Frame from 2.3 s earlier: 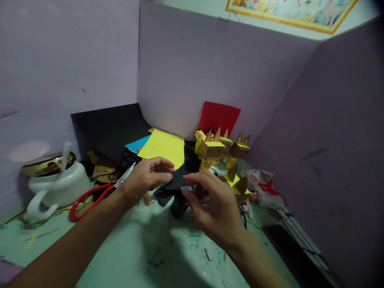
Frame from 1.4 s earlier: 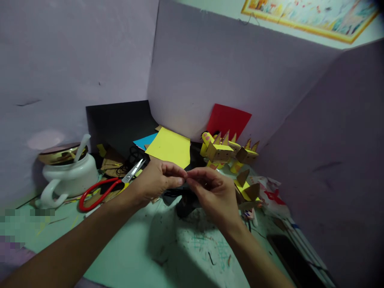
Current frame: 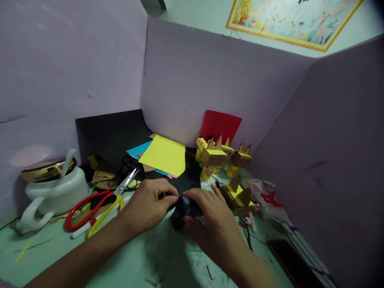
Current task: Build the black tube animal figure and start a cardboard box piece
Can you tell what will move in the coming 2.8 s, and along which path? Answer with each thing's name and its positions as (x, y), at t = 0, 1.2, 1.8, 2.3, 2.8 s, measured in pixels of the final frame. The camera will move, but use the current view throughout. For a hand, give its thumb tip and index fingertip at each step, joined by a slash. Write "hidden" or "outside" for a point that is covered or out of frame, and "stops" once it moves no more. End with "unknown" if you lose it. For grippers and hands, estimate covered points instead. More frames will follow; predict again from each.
left hand: (176, 197)/(179, 202) (178, 199)/(175, 198) (176, 200)/(175, 202) (177, 199)/(176, 202) (170, 202)/(170, 190)

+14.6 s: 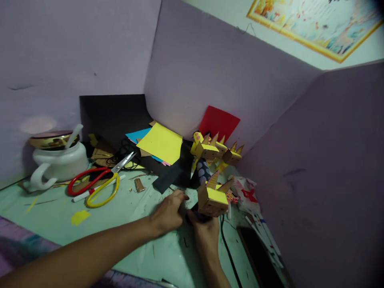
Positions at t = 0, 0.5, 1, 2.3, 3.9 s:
black tube animal figure with cardboard head: (208, 190) (210, 173) (200, 173) (202, 172) (277, 144)
left hand: (179, 210)/(190, 202) (176, 177)/(176, 164) (178, 181)/(175, 173) (180, 179)/(174, 172) (176, 190)/(176, 183)
right hand: (193, 210)/(199, 206) (218, 202)/(213, 187) (207, 194)/(205, 186) (208, 203)/(207, 187) (261, 154)/(268, 149)

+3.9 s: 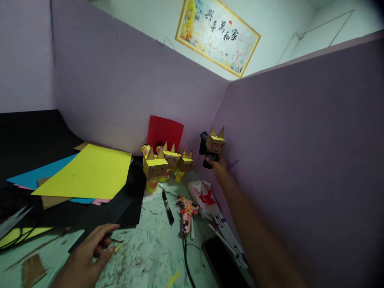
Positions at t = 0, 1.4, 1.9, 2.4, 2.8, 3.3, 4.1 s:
black tube animal figure with cardboard head: (212, 147) hidden (197, 169) stops

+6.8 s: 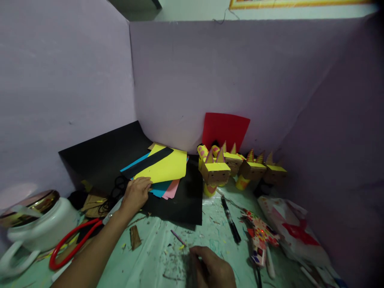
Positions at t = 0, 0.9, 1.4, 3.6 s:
yellow paper sheet: (164, 166) (139, 171) (135, 177) (162, 150)
left hand: (150, 184)/(154, 183) (111, 173)/(115, 173) (109, 174)/(115, 174) (151, 170)/(153, 172)
right hand: (196, 257)/(189, 253) (175, 253)/(181, 230) (124, 280)/(128, 250) unknown

